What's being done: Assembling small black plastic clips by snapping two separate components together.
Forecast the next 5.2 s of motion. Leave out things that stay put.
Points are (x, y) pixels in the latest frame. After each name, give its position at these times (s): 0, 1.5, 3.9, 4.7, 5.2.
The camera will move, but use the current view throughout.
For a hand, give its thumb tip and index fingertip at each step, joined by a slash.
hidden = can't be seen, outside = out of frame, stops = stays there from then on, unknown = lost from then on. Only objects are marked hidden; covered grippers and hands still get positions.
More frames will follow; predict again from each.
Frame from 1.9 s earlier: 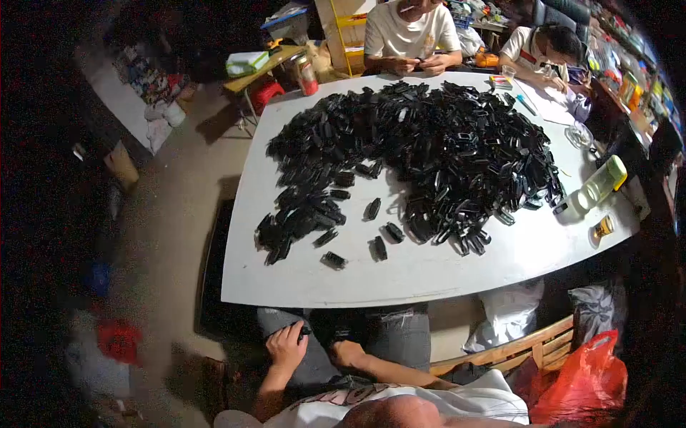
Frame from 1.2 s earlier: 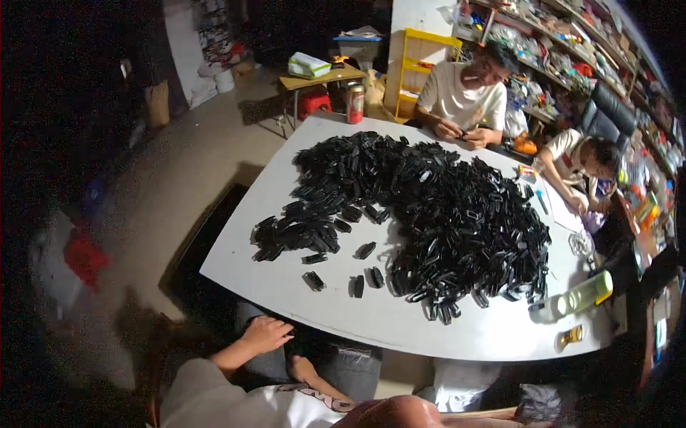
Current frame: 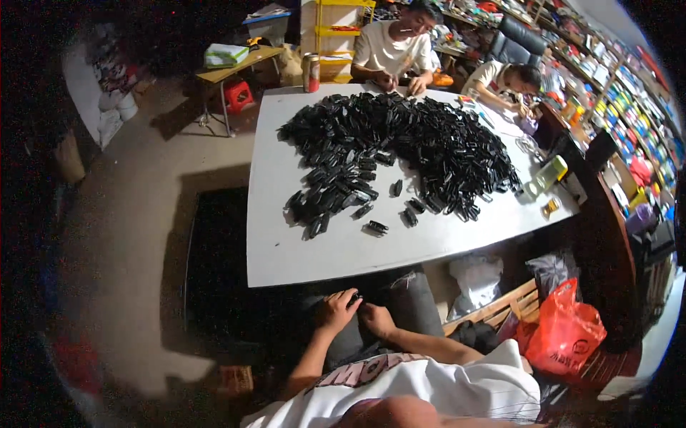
black plastic clip body: (353, 299) (339, 298) (437, 252) (439, 250) (441, 246)
left hand: (360, 299)/(355, 290) (348, 297)/(345, 287) (440, 259)/(439, 253) (450, 262)/(439, 253) (450, 255)/(436, 252)
right hand: (363, 314)/(363, 308) (362, 335)/(370, 335) (474, 304)/(472, 299) (430, 321)/(436, 327) (429, 313)/(426, 317)

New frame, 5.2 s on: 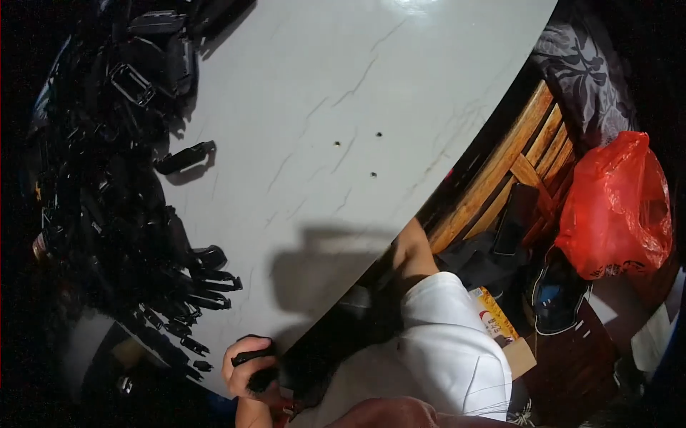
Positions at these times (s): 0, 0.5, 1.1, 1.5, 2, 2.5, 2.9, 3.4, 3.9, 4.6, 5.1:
black plastic clip body: (257, 367) (261, 340) (268, 327) (242, 381) (244, 419) (255, 398) (266, 392) (262, 410) (271, 415) hidden hidden
black plastic clip frame: hidden hidden hidden hidden hidden (263, 396) (258, 389) (266, 403) (276, 415) hidden hidden
left hand: (279, 370)/(265, 354) (272, 334)/(272, 327) (275, 331)/(269, 320) (245, 386)/(252, 379) outside/(256, 413) (265, 402)/(254, 392) (277, 395)/(261, 390) (272, 409)/(253, 410) (285, 417)/(267, 418) (231, 371)/(234, 368) (229, 355)/(209, 350)
right hand: (407, 170)/(408, 169) (354, 192)/(353, 190) (391, 226)/(372, 223) (263, 356)/(252, 355) (256, 409)/(264, 402) (266, 399)/(279, 398) (265, 395)/(273, 389) (266, 408)/(276, 400) (275, 423)/(269, 402) (195, 276)/(191, 273) (218, 357)/(213, 352)

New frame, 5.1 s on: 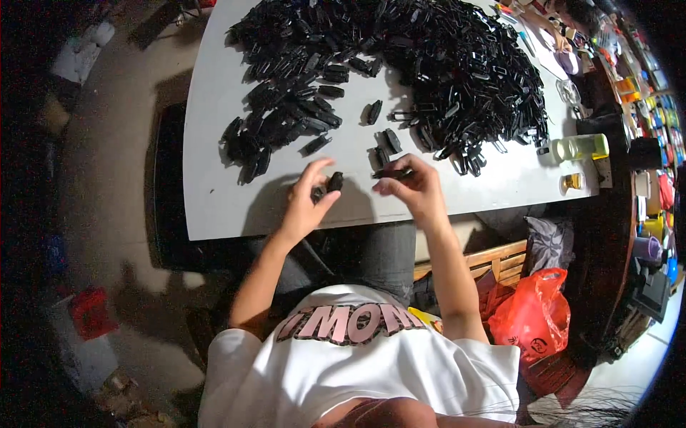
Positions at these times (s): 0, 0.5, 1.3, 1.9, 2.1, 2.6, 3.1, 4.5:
black plastic clip body: (330, 185) (326, 203) (315, 220) hidden hidden hidden hidden hidden
black plastic clip frame: (390, 173) (359, 197) (334, 222) hidden hidden hidden hidden hidden
black plastic clip body: (315, 144) (315, 144) (315, 144) (319, 144) (320, 159) (312, 197) (316, 233) hidden
black plastic clip frame: (401, 116) (401, 116) (401, 116) (370, 149) (359, 162) (330, 195) (335, 232) hidden
black plastic clip body: (383, 157) (383, 157) (383, 157) (383, 157) (383, 157) (383, 157) (383, 157) (359, 168)
left hand: (336, 192)/(335, 171) (333, 212)/(334, 188) (342, 239)/(338, 213) (312, 159)/(311, 145) (316, 168)/(314, 152) (328, 206)/(322, 189) (336, 239)/(329, 224) (285, 180)/(291, 165)
right hand: (384, 179)/(390, 173) (369, 196)/(368, 204) (342, 220)/(333, 237) (395, 128)/(395, 123) (374, 131)/(375, 122) (336, 198)/(339, 200) (340, 227)/(338, 241) (394, 164)/(396, 142)

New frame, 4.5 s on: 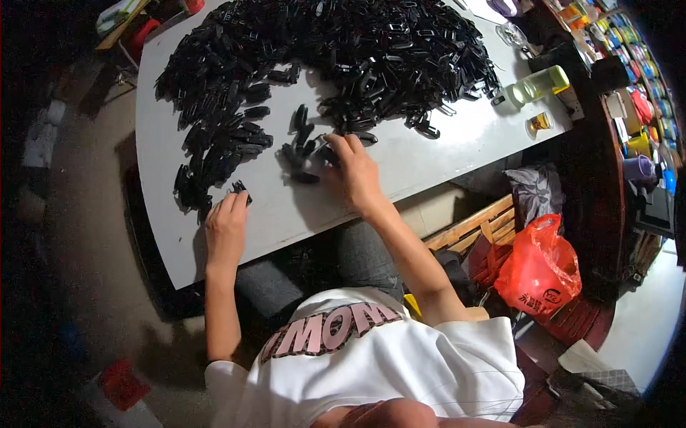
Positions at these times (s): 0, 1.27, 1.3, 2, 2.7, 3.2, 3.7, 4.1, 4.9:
black plastic clip body: (241, 192) (296, 262) (297, 261) (281, 214) hidden hidden hidden hidden hidden
black plastic clip body: (304, 178) (296, 187) (296, 187) (296, 187) (291, 222) (302, 245) (257, 211) hidden hidden
black plastic clip frame: hidden (329, 169) (329, 169) (329, 169) (309, 207) (312, 236) hidden hidden hidden
black plastic clip frame: hidden (313, 152) (313, 152) (313, 152) (313, 152) (313, 152) (313, 152) (326, 176) (301, 216)
black plastic clip frame: hidden (292, 154) (292, 154) (292, 154) (292, 154) (292, 154) (292, 154) (293, 163) (298, 169)
black plastic clip body: hidden (277, 160) (277, 160) (277, 160) (277, 160) (277, 160) (277, 160) (275, 154) (263, 172)
left hand: (242, 210)/(243, 194) (297, 267)/(294, 250) (300, 267)/(296, 251) (287, 219)/(283, 195) (298, 226)/(292, 205) (303, 250)/(305, 231) (279, 209)/(272, 199) (265, 176)/(278, 158) (297, 225)/(294, 207)
right hand: (339, 163)/(335, 141) (304, 254)/(319, 269) (304, 253)/(315, 268) (324, 195)/(333, 194) (319, 209)/(318, 213) (310, 239)/(316, 245) (310, 182)/(308, 192) (316, 182)/(332, 180) (306, 216)/(311, 226)

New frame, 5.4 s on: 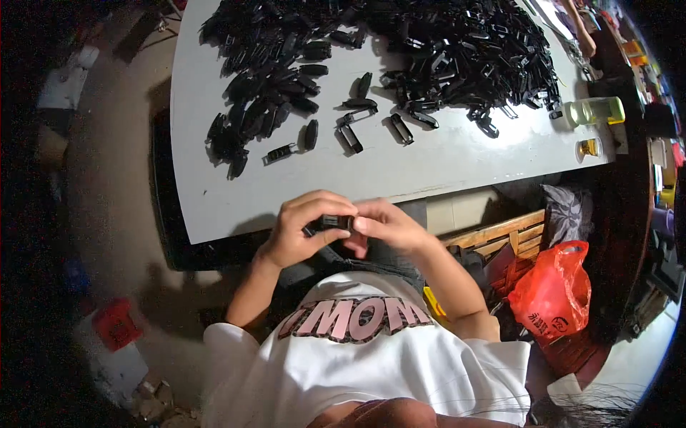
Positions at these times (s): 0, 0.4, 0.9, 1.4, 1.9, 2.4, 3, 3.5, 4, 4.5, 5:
black plastic clip body: (280, 153) (280, 153) (306, 188) (328, 224) (327, 210) hidden hidden hidden hidden hidden hidden
black plastic clip frame: (350, 138) (350, 138) (347, 189) (340, 219) (341, 214) hidden hidden hidden hidden hidden hidden
black plastic clip body: (311, 134) (311, 134) (311, 134) (311, 134) (311, 134) (313, 149) (323, 194) (325, 190) hidden hidden hidden
black plastic clip frame: (401, 128) (401, 128) (401, 128) (401, 128) (401, 128) (396, 147) (345, 194) (340, 186) hidden hidden hidden
black plastic clip body: (364, 85) (364, 85) (364, 85) (364, 85) (364, 85) (364, 85) (364, 85) (364, 85) (359, 71) (331, 134) (332, 161)
black plastic clip frame: (361, 113) (361, 113) (361, 113) (361, 113) (361, 113) (361, 113) (361, 113) (361, 113) (362, 132) (365, 127) (357, 159)
left hand: (349, 232)/(348, 211) (305, 193)/(300, 173) (311, 196)/(307, 173) (322, 229)/(330, 208) (328, 217)/(331, 197) (304, 156)/(310, 141) (331, 198)/(333, 180) (352, 199)/(351, 178) (342, 88)/(361, 83) (350, 140)/(352, 123) (348, 169)/(352, 149)
right hand: (353, 215)/(355, 236) (352, 197)/(361, 190) (354, 189)/(357, 188) (340, 220)/(344, 224) (353, 195)/(359, 211) (383, 144)/(391, 141) (350, 189)/(354, 203) (356, 178)/(346, 204) (369, 142)/(368, 133) (372, 133)/(369, 134) (364, 163)/(368, 163)

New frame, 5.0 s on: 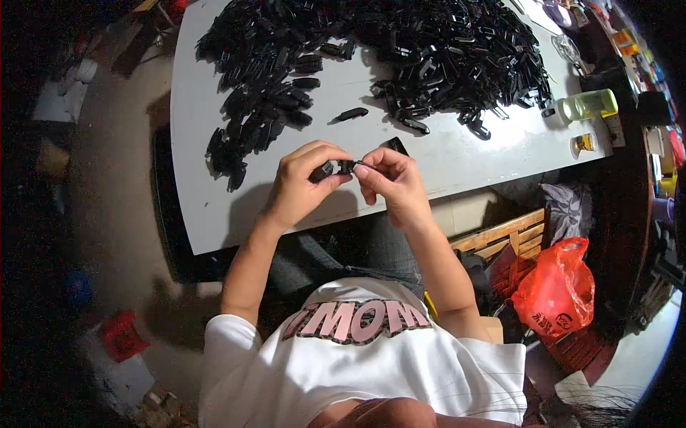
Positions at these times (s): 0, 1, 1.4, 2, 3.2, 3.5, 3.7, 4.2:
black plastic clip body: (327, 170) (328, 238) hidden hidden hidden hidden hidden hidden
black plastic clip frame: (350, 113) (350, 113) (354, 113) (310, 202) hidden hidden hidden hidden
black plastic clip body: hidden (237, 177) (238, 171) (302, 205) hidden hidden hidden hidden
bunch of black clip bodies: hidden hidden hidden (261, 128) (272, 111) (277, 119) (274, 143) (266, 157)
bunch of black clip frames: hidden hidden hidden (392, 104) (398, 97) (359, 95) (336, 118) (322, 136)
left hand: (343, 177)/(345, 158) (342, 239)/(336, 223) (243, 171)/(234, 170) (305, 213)/(303, 194) (293, 109)/(299, 92) (299, 113)/(307, 98) (292, 148)/(299, 132) (257, 178)/(258, 171)
right hand: (357, 171)/(361, 171) (390, 185)/(382, 162) (363, 138)/(352, 118) (316, 199)/(318, 205) (385, 109)/(389, 83) (347, 113)/(347, 86) (324, 141)/(319, 110) (350, 163)/(358, 152)

